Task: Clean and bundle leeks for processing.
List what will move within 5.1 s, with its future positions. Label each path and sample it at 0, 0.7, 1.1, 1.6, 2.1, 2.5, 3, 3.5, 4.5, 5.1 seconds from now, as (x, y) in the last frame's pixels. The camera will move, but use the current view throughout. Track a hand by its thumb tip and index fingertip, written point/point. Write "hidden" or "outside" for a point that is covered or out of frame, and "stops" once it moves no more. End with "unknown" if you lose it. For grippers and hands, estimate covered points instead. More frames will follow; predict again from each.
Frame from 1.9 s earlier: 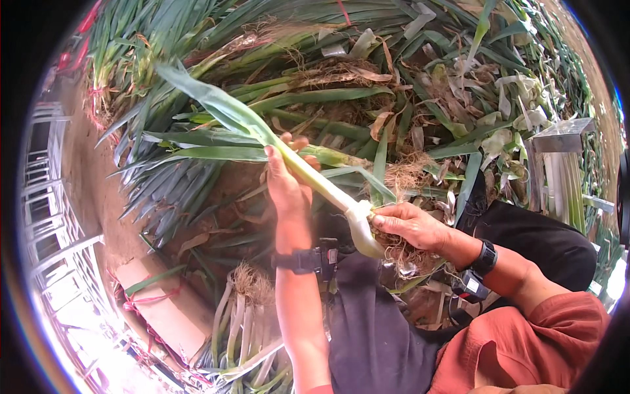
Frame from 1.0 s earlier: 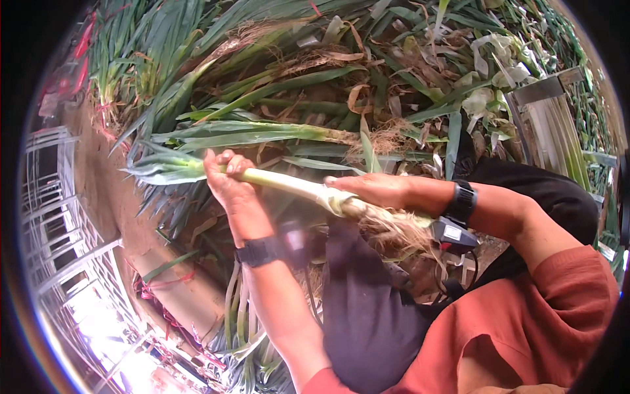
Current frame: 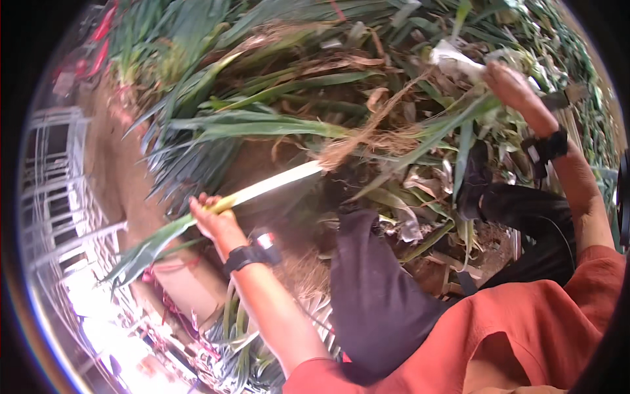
slender leek with roots: (251, 192) (217, 250) (234, 251) (220, 323) (213, 372) (294, 342) (302, 342) (302, 342) hidden hidden
thick leek with roots: (290, 126) (290, 126) (290, 126) (290, 126) (290, 126) (290, 126) (290, 126) (290, 126) (283, 133) (276, 169)
left hand: (187, 202)/(196, 204) (173, 259)/(173, 195) (147, 304)/(150, 279) (145, 345)/(152, 329) (188, 393)/(195, 387) (268, 356)/(276, 349) (265, 351)/(253, 356) (273, 325)/(259, 324) (295, 214)/(292, 207) (269, 177)/(282, 174)
right hand: (478, 69)/(477, 65) (232, 198)/(243, 201) (412, 77)/(421, 97) (358, 206)/(341, 161) (458, 97)/(454, 92) (456, 145)/(457, 143) (458, 161)/(460, 157) (456, 175)/(462, 172) (372, 149)/(373, 139) (342, 217)/(339, 208)

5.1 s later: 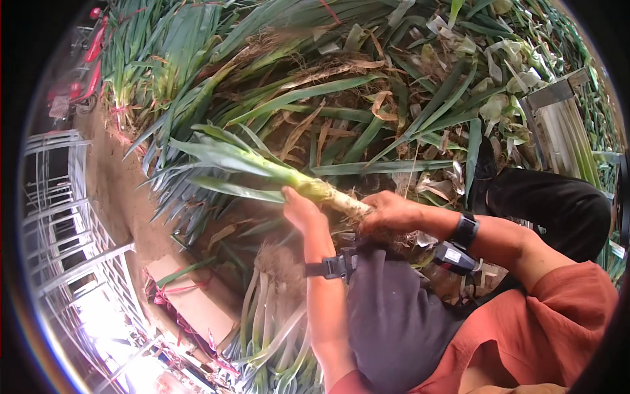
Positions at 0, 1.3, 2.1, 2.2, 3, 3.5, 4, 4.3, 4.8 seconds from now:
thick leek with roots: (290, 178) (427, 148) (438, 143) (432, 145) (505, 154) (432, 138) (454, 135) (490, 139) (442, 142)
left hand: (283, 186)/(296, 183) (383, 142)/(391, 144) (400, 128)/(401, 136) (394, 128)/(399, 137) (380, 150)/(407, 145) (364, 111)/(380, 114) (436, 185)/(439, 182) (431, 164)/(423, 155) (396, 145)/(390, 141)
right hand: (364, 226)/(359, 217) (473, 231)/(471, 213) (471, 219)/(466, 224) (469, 221)/(464, 225) (496, 194)/(476, 203) (480, 220)/(478, 205) (489, 188)/(477, 193) (482, 191)/(477, 199) (480, 201)/(474, 208)

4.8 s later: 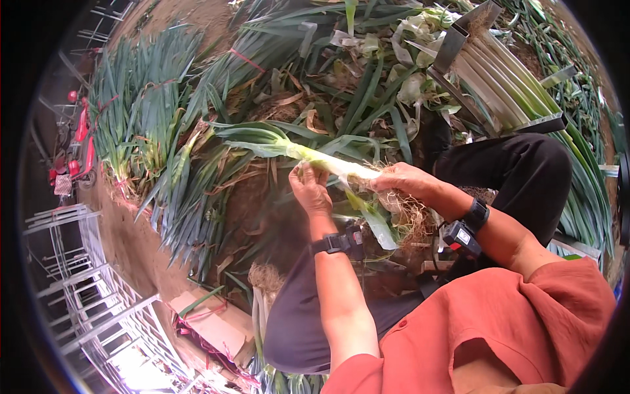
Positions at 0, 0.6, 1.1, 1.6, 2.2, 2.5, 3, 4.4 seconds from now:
thick leek with roots: (307, 155) (303, 148) (272, 181) (212, 240) (220, 279) (229, 272) (209, 292) (196, 279)
left hand: (305, 164)/(303, 162) (428, 237)/(428, 236) (225, 186)/(251, 185) (142, 228)/(173, 221) (160, 248)/(184, 249) (167, 232)/(192, 234) (167, 285)/(178, 278) (141, 276)/(142, 259)
right hand: (373, 185)/(376, 192) (376, 162)/(378, 170) (364, 236)/(356, 211) (267, 260)/(263, 252) (329, 291)/(353, 287) (361, 300)/(378, 294) (475, 233)/(483, 242) (404, 136)/(395, 131)

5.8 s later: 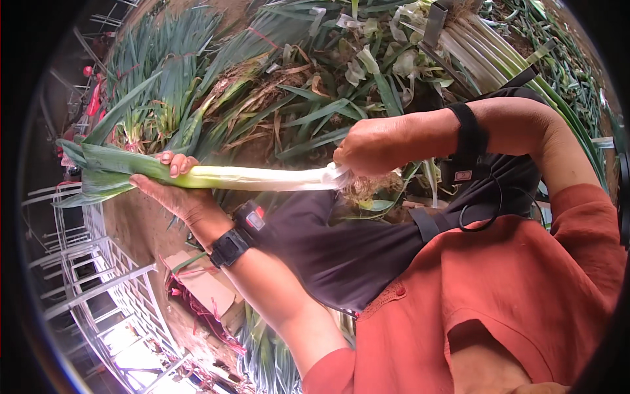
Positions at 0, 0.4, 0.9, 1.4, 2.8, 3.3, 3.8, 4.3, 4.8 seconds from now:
thick leek with roots: (226, 177) (229, 188) (234, 174) (238, 180) (227, 182) (225, 162) (237, 154) (225, 167) (227, 171)
left hand: (131, 185)/(163, 161) (134, 197)/(158, 173) (180, 142)/(182, 150) (181, 139)/(181, 145) (154, 166)/(158, 171) (157, 171)/(163, 173) (176, 141)/(173, 149) (155, 166)/(161, 173) (162, 186)/(166, 192)
right hand: (359, 168)/(355, 164) (362, 171)/(356, 177) (347, 162)/(343, 165) (348, 176)/(338, 178) (330, 160)/(327, 164) (340, 103)/(341, 120) (346, 119)/(351, 127) (358, 112)/(350, 110) (311, 144)/(310, 125)

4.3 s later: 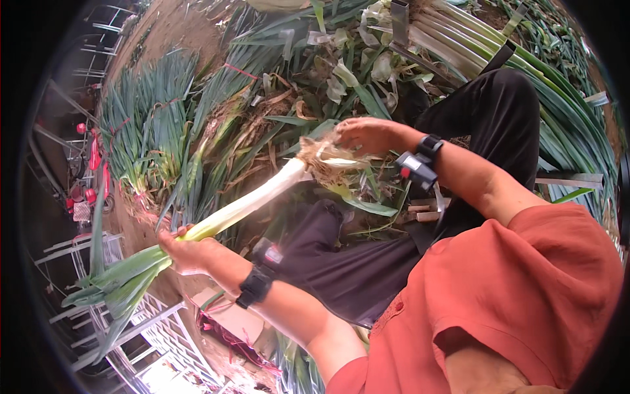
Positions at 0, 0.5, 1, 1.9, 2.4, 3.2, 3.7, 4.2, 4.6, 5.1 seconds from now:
thick leek with roots: (226, 216) (230, 218) (213, 240) (223, 231) (226, 230) (221, 241) (208, 242) (214, 236) (217, 243) (222, 249)
left hand: (163, 228)/(171, 232) (174, 241)/(179, 244) (157, 245)/(164, 249) (171, 220)/(173, 224) (167, 226)/(169, 228) (162, 251)/(162, 246) (153, 255)/(154, 235) (153, 281)/(163, 249) (162, 306)/(158, 276) (165, 311)/(159, 281)
right hand: (341, 135)/(335, 134) (301, 179)/(297, 159) (397, 149)/(402, 141) (322, 212)/(318, 206) (310, 190)/(311, 190) (308, 205)/(313, 202) (300, 201)/(308, 213) (304, 178)/(303, 182) (298, 148)/(295, 157) (301, 177)/(310, 189)

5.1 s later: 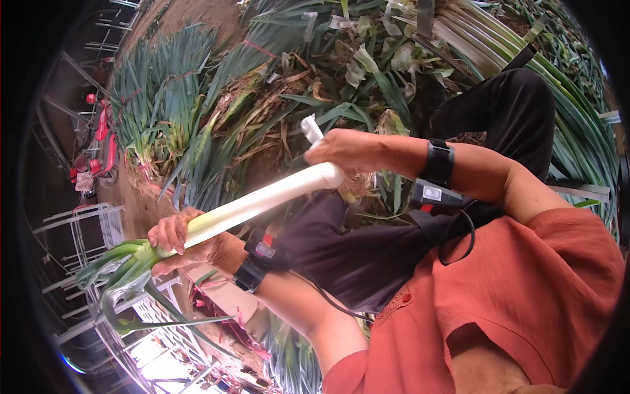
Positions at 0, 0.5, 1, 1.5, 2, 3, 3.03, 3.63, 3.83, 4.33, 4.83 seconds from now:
thick leek with roots: (224, 217) (215, 211) (211, 206) (218, 198) (222, 194) (221, 201) (220, 201) (208, 202) (199, 191) (207, 109) (246, 61)
left hand: (156, 279)/(153, 246) (153, 287)/(152, 251) (145, 266)/(156, 230) (141, 249)/(162, 220) (138, 238)/(164, 208) (145, 252)/(160, 220) (145, 253)/(160, 222) (148, 258)/(167, 226) (151, 258)/(162, 225) (205, 121)/(225, 92) (207, 100)/(230, 84)
right hand: (314, 151)/(322, 165) (332, 134)/(324, 108) (320, 168)/(320, 155) (327, 169)/(327, 159) (331, 165)/(331, 161) (328, 155)/(322, 159) (328, 151)/(322, 155) (314, 130)/(331, 137) (369, 81)/(371, 90) (251, 153)/(230, 109) (256, 108)/(252, 78)

